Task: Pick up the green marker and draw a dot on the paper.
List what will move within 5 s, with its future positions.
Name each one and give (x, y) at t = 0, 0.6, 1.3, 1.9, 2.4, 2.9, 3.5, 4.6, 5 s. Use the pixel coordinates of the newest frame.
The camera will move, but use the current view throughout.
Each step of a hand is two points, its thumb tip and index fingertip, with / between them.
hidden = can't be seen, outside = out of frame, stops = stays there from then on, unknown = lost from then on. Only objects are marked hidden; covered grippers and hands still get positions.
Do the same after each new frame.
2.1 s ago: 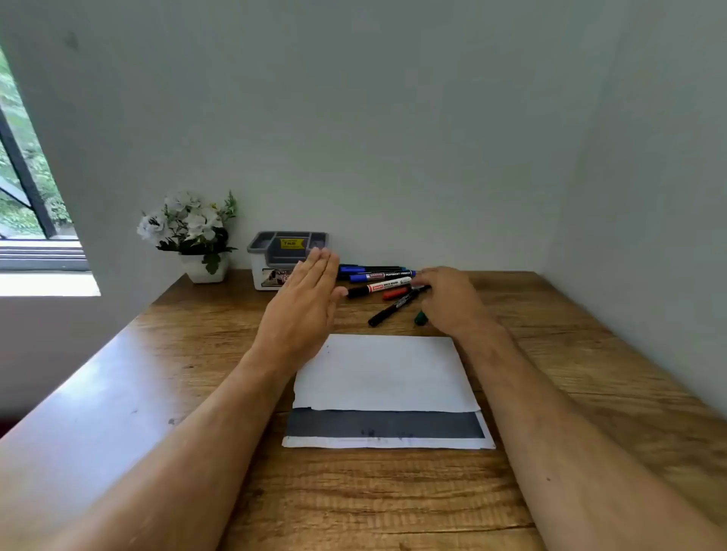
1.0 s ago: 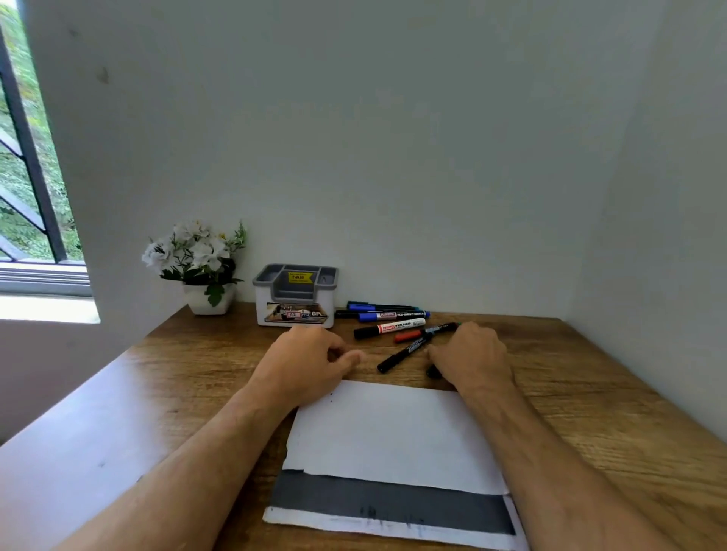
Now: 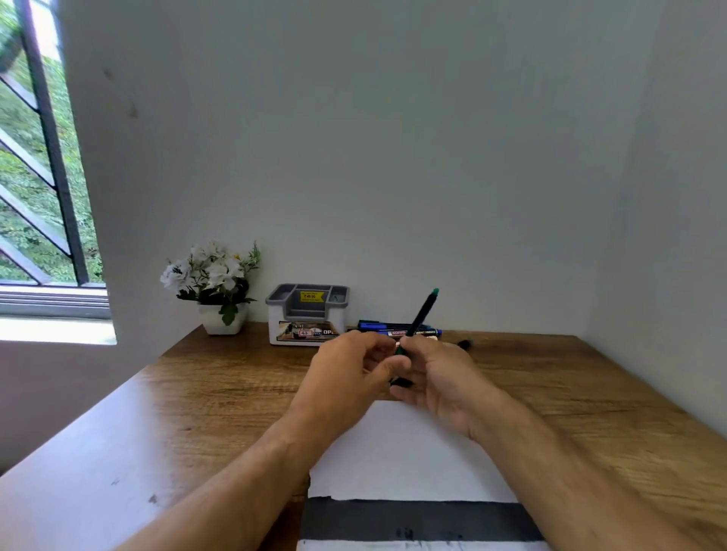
green marker: (415, 329) (396, 351) (409, 367) (409, 369) (399, 371) (382, 366) (373, 377) stops
left hand: (410, 358)/(406, 348) (365, 350)/(373, 345) (368, 359)/(387, 353) (372, 366)/(377, 375) (345, 395)/(344, 389) (328, 397)/(330, 392) (324, 402)/(327, 396) (320, 407)/(326, 399) (320, 406)/(326, 399)
right hand: (400, 341)/(385, 346) (392, 348)/(395, 337) (390, 362)/(383, 367) (389, 363)/(412, 385) (392, 348)/(368, 340) (350, 374)/(347, 376) (344, 384)/(353, 393) (345, 380)/(351, 390) (341, 384)/(346, 394)

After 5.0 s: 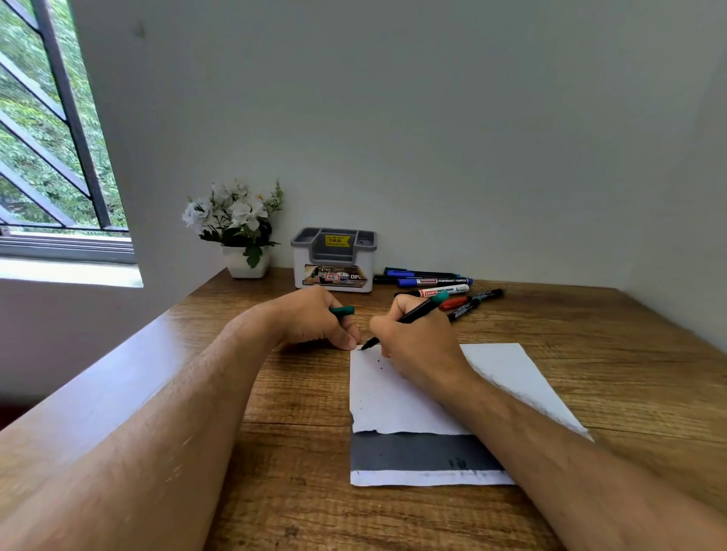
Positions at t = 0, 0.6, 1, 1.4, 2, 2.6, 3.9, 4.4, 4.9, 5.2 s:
green marker: (406, 320) (406, 321) (406, 322) (406, 322) (406, 322) (427, 307) (440, 278) (402, 277) (394, 280) (385, 270)
left hand: (351, 346)/(357, 339) (351, 345)/(356, 339) (351, 345)/(355, 339) (349, 345)/(355, 338) (350, 346)/(356, 340) (351, 345)/(356, 341) (370, 289)/(382, 291) (359, 265)/(366, 263) (365, 268)/(373, 269) (375, 263)/(359, 249)
right hand: (374, 324)/(381, 333) (375, 324)/(384, 332) (374, 325)/(383, 333) (373, 324)/(379, 332) (374, 323)/(380, 331) (392, 301)/(394, 312) (412, 276)/(409, 275) (404, 285)/(401, 282) (402, 290)/(398, 289) (400, 272)/(402, 273)

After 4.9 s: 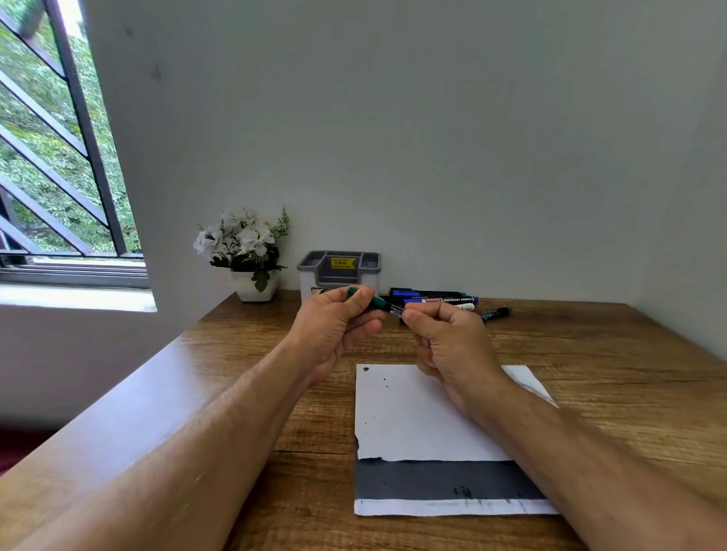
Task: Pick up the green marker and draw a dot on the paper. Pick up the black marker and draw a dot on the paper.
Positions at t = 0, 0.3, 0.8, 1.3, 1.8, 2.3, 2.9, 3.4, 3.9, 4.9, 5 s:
green marker: (394, 309) (384, 298) (307, 208) (313, 223) (321, 246) (311, 248) stops
black marker: (467, 331) (467, 331) (467, 331) (467, 331) (467, 331) (467, 331) (459, 336) (463, 303) (458, 311) (453, 310) (452, 313)
left hand: (368, 294)/(376, 293) (378, 287)/(363, 273) (315, 195)/(303, 186) (318, 225)/(306, 202) (334, 245)/(313, 246) (382, 228)/(377, 227) (465, 353)/(442, 340) (435, 315)/(432, 318) (419, 322)/(415, 334) (430, 317)/(411, 344) (427, 321)/(404, 351)
right hand: (405, 314)/(402, 313) (402, 296)/(406, 297) (389, 329)/(389, 340) (387, 335)/(391, 345) (386, 339)/(390, 349) (405, 332)/(401, 342) (484, 322)/(482, 330) (464, 287)/(461, 332) (437, 291)/(416, 312) stops

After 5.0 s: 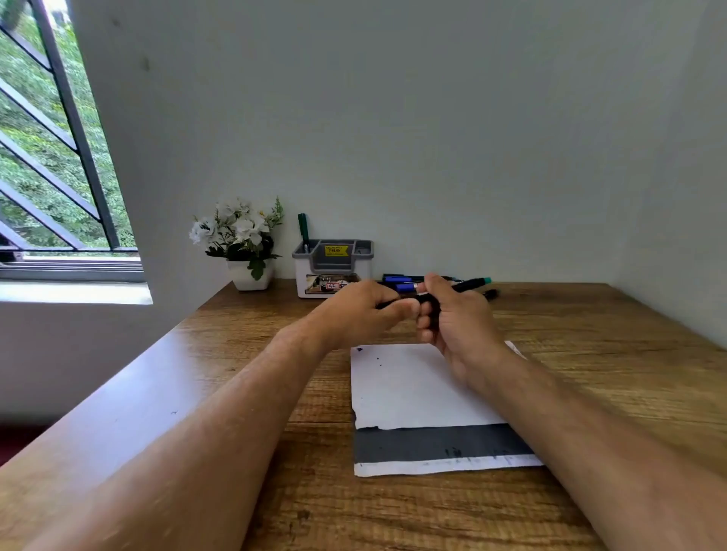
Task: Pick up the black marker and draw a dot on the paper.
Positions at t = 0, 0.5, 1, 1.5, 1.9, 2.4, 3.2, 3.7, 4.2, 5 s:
black marker: (442, 292) (426, 299) (409, 324) (402, 325) (403, 324) (403, 324) (403, 324) (404, 324) (416, 312) (443, 285)
left hand: (418, 299)/(398, 328) (351, 336)/(359, 341) (353, 350)/(364, 347) (352, 349)/(364, 346) (353, 349)/(364, 347) (352, 350)/(363, 347) (352, 351)/(362, 347) (353, 350)/(363, 346) (353, 350)/(363, 346) (370, 301)/(373, 283)
right hand: (427, 276)/(412, 288) (399, 298)/(398, 309) (385, 321)/(383, 330) (380, 322)/(380, 328) (380, 325)/(380, 330) (381, 321)/(383, 324) (382, 322)/(382, 328) (381, 320)/(381, 326) (390, 309)/(384, 317) (414, 275)/(421, 280)

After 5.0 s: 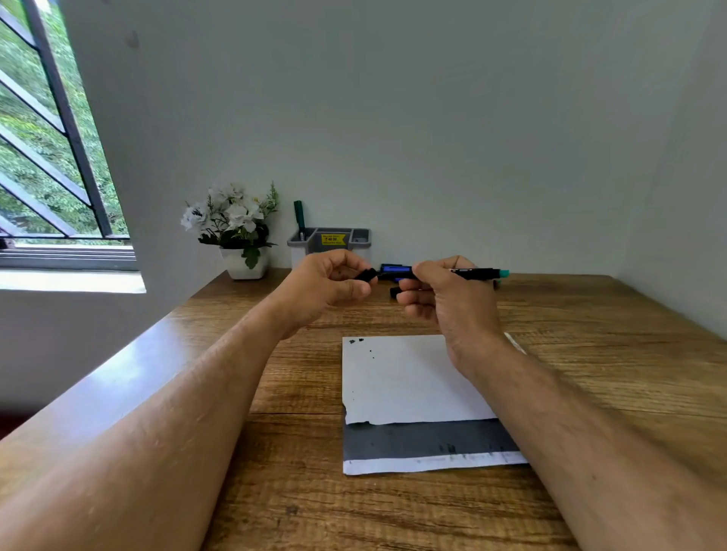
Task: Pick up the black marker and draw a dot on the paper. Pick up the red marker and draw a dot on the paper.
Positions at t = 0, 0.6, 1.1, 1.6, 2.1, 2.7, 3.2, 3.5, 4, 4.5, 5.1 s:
black marker: (442, 274) (437, 278) (408, 287) (413, 286) (387, 249) (296, 171) (309, 217) (312, 223) stops
red marker: (462, 293) (462, 293) (462, 293) (462, 293) (462, 293) (462, 293) (462, 293) (462, 293) (462, 293) (462, 293) (475, 272)
left hand: (366, 291)/(370, 273) (371, 298)/(374, 279) (375, 297)/(384, 283) (383, 293)/(395, 281) (357, 238)/(356, 234) (294, 154)/(286, 130) (315, 214)/(296, 200) (307, 222)/(303, 223) (358, 218)/(361, 214) (409, 279)/(412, 276) (435, 290)/(443, 290)
right hand: (412, 264)/(420, 268) (408, 270)/(410, 272) (413, 275)/(396, 280) (410, 279)/(405, 282) (420, 247)/(417, 271) (385, 279)/(383, 311) (376, 280)/(378, 314) (375, 282)/(377, 314) (389, 292)/(395, 314) (381, 336)/(397, 353) (387, 334)/(401, 348)

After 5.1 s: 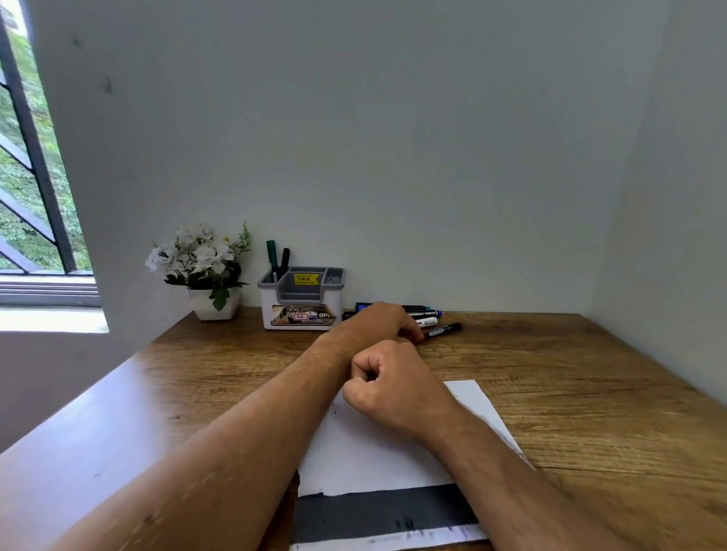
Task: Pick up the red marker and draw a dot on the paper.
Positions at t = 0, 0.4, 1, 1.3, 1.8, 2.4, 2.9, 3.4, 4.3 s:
red marker: (434, 333) (420, 314) (396, 332) (392, 340) (379, 350) (384, 348) (401, 346) (353, 382) (345, 387)
left hand: (407, 334)/(416, 333) (386, 313)/(397, 312) (369, 344)/(371, 343) (368, 339)/(373, 353) (370, 335)/(378, 351) (385, 338)/(372, 351) (323, 340)/(349, 327) (317, 399)/(323, 382) (309, 398)/(320, 381)
right hand: (352, 389)/(367, 404) (363, 368)/(379, 387) (395, 314)/(376, 320) (380, 313)/(370, 335) (375, 316)/(369, 350) (382, 316)/(384, 342) (406, 314)/(388, 325) (351, 362)/(347, 370) (349, 363)/(349, 376)

